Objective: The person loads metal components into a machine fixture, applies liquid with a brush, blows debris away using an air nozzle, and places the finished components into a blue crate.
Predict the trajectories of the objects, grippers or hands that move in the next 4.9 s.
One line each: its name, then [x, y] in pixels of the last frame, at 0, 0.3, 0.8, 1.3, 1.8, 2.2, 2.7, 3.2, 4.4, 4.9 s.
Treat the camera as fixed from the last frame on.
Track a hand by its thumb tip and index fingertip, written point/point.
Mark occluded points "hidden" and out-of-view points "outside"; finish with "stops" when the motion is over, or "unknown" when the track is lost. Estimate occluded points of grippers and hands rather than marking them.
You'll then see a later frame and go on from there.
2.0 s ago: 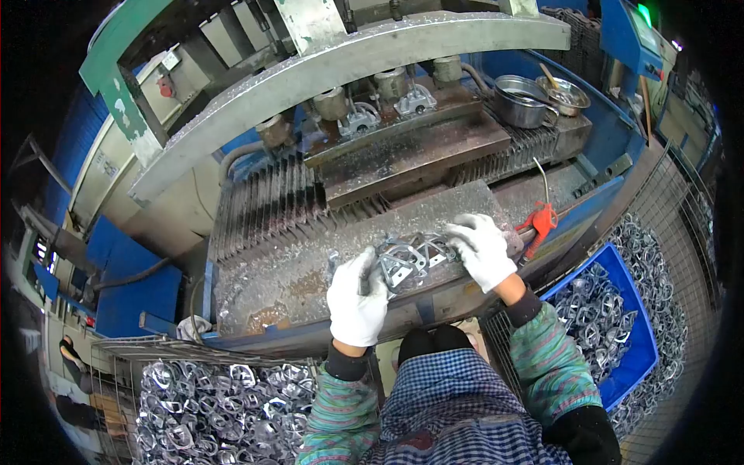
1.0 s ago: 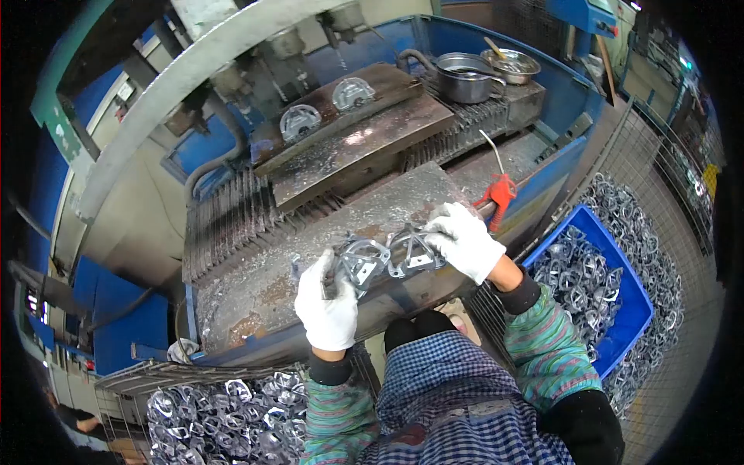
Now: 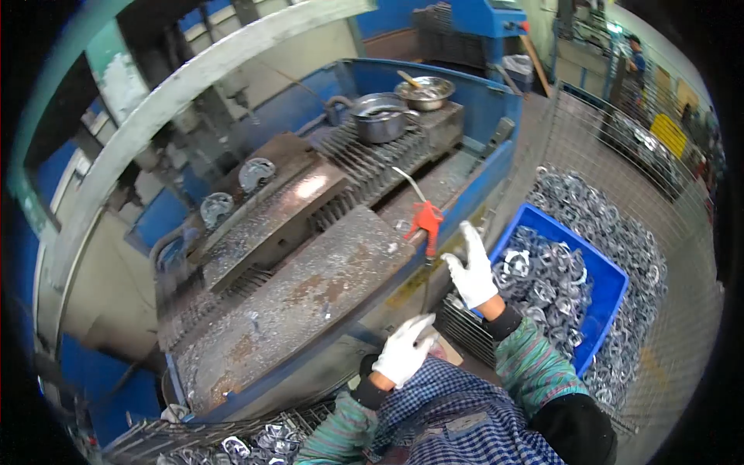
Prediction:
red air nozzle gun: [427, 221] [427, 221] [436, 205] [425, 196] [334, 220] [236, 230] [275, 191] [230, 229] [419, 225] [419, 225]
silver metal bracket casting: [216, 208] [216, 208] [216, 208] [216, 208] [216, 208] [216, 208] [216, 208] [216, 208] [216, 208] [196, 205]
silver metal bracket casting: [257, 173] [257, 173] [257, 173] [257, 173] [257, 173] [257, 173] [257, 173] [257, 173] [257, 173] [230, 174]
silver metal bracket casting: hidden hidden hidden hidden outside outside outside [178, 438] hidden hidden
silver metal bracket casting: hidden hidden hidden hidden hidden hidden outside [203, 444] hidden hidden
left hand: [434, 338]/[431, 317] [370, 363]/[361, 348] [312, 395]/[299, 386] outside outside outside outside [188, 451]/[174, 450] [183, 245]/[181, 243] [193, 206]/[192, 217]
right hand: [451, 258]/[466, 227] [446, 282]/[453, 249] [423, 209]/[441, 195] [416, 200]/[419, 184] [338, 232]/[337, 214] [241, 248]/[248, 227] [275, 206]/[290, 192] [238, 241]/[251, 226] [269, 177]/[272, 170] [245, 164]/[254, 162]

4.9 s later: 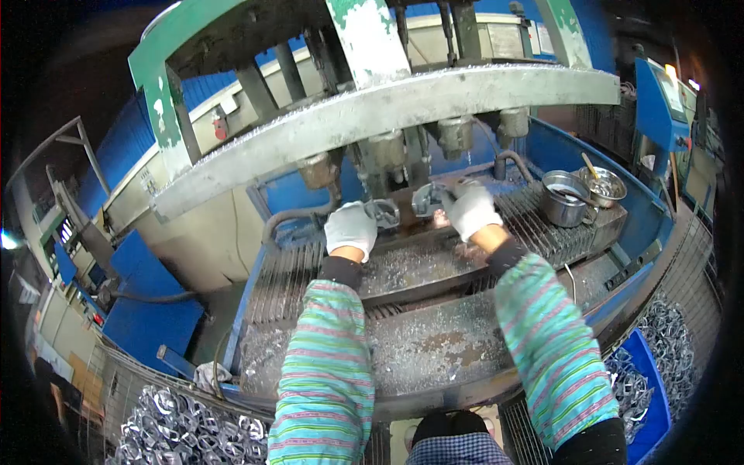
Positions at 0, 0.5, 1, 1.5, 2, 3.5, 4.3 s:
silver metal bracket casting: [381, 214] [435, 355] stops
silver metal bracket casting: [431, 200] [490, 333] stops
silver metal bracket casting: hidden [298, 340] [300, 335] [330, 320] [358, 301] [379, 221] [380, 222]
silver metal bracket casting: hidden [321, 345] [316, 347] [363, 350] [390, 338] [446, 363] [455, 327]
left hand: [370, 210]/[361, 220] [430, 361]/[418, 359] [304, 351]/[296, 343] [302, 305]/[317, 296] [330, 279]/[334, 276] [372, 223]/[369, 210] [373, 225]/[365, 207]
right hand: [445, 195]/[451, 196] [505, 339]/[511, 324] [325, 365]/[335, 351] [360, 306]/[356, 313] [388, 296]/[384, 309] [453, 338]/[438, 333] [475, 310]/[463, 295]

